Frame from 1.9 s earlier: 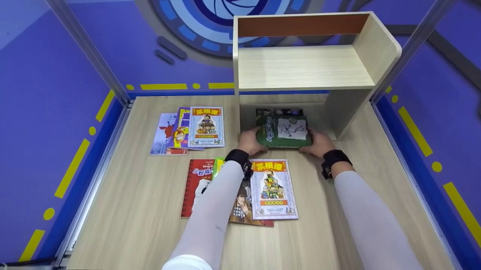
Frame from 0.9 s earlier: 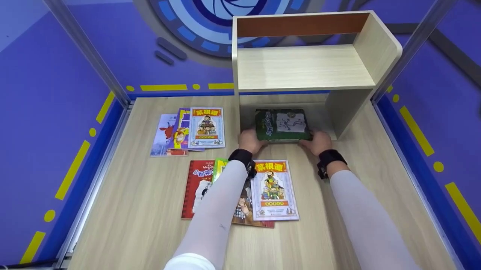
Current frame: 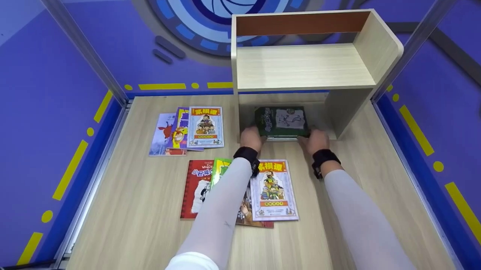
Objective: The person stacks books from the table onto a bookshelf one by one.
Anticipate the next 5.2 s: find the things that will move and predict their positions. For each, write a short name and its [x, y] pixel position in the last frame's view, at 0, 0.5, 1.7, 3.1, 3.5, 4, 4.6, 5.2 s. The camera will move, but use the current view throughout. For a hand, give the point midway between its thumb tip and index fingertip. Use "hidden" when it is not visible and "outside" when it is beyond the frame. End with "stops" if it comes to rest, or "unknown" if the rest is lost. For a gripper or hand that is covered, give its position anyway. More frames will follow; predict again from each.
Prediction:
white book with orange title banner: [274, 189] [274, 189] [274, 189] [273, 190] [273, 193] [274, 192] [277, 195] [272, 206]
left hand: [264, 138] [260, 140] [259, 182] [260, 188] [260, 189] [264, 187] [267, 188] [264, 179]
right hand: [306, 137] [308, 137] [300, 190] [287, 187] [289, 188] [289, 186] [294, 184] [283, 191]

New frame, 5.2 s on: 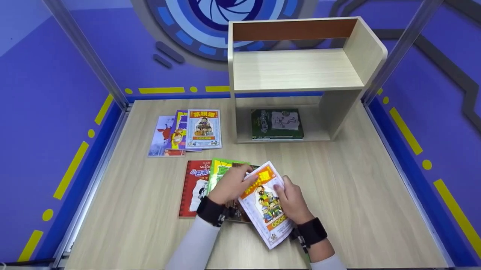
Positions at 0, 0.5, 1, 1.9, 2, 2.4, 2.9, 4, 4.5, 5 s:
white book with orange title banner: [268, 204] [270, 202] [271, 181] [273, 177] [274, 176] [272, 174] [273, 169] [278, 130] stops
left hand: [260, 176] [262, 180] [250, 172] [252, 174] [253, 173] [250, 171] [257, 175] [265, 139] stops
right hand: [279, 188] [281, 186] [303, 174] [299, 179] [299, 178] [300, 177] [295, 178] [298, 139] stops

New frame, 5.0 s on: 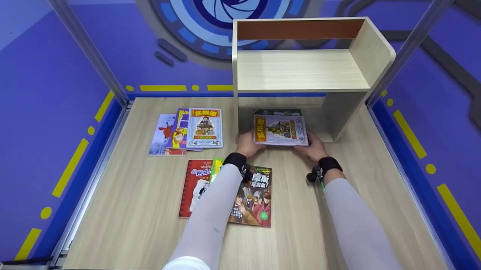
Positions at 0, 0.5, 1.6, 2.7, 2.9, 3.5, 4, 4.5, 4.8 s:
left hand: [266, 141] [265, 139] [262, 140] [252, 187] [251, 189] [248, 187] [246, 184] stops
right hand: [302, 141] [301, 139] [303, 137] [290, 188] [285, 191] [270, 194] [265, 195] [265, 196] [269, 193]

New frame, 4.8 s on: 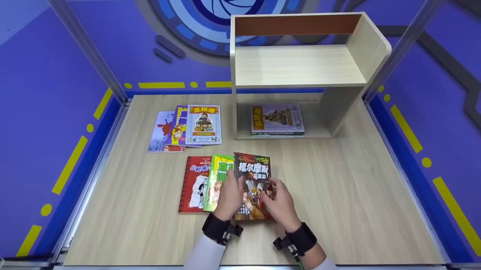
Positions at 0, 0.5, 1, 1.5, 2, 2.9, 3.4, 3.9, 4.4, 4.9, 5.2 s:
dark brown illustrated detective book: [253, 186] [263, 186] [269, 197] [270, 206] [276, 191] [277, 171] [281, 141] [279, 127] stops
left hand: [242, 177] [254, 181] [249, 174] [257, 186] [254, 181] [255, 168] [265, 148] [263, 134] stops
right hand: [268, 187] [282, 185] [284, 189] [283, 195] [299, 181] [301, 174] [301, 153] [298, 137] stops

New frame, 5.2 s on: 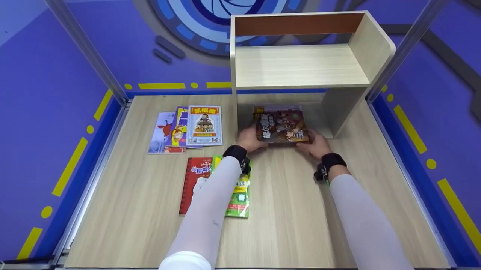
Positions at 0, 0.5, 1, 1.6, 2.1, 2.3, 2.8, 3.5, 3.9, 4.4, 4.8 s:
left hand: [267, 137] [265, 136] [264, 134] [262, 133] [262, 133] [261, 131] [261, 145] [258, 177] [251, 177] [238, 176] [224, 178]
right hand: [303, 138] [302, 137] [304, 136] [305, 138] [305, 137] [305, 136] [310, 142] [288, 184] [288, 181] [283, 182] [256, 184]

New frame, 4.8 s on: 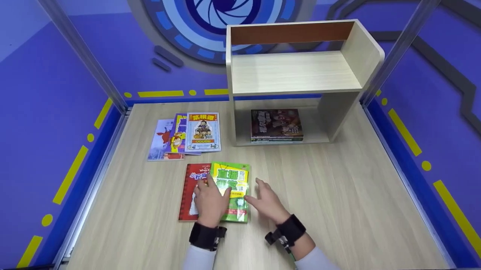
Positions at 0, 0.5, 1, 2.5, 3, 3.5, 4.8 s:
bright green and yellow book: [228, 192] [227, 191] [228, 189] [265, 209] [264, 184] [277, 184] [279, 143]
left hand: [222, 183] [220, 187] [220, 185] [246, 195] [240, 181] [249, 183] [256, 156]
right hand: [254, 188] [246, 186] [249, 186] [269, 200] [286, 181] [292, 182] [305, 153]

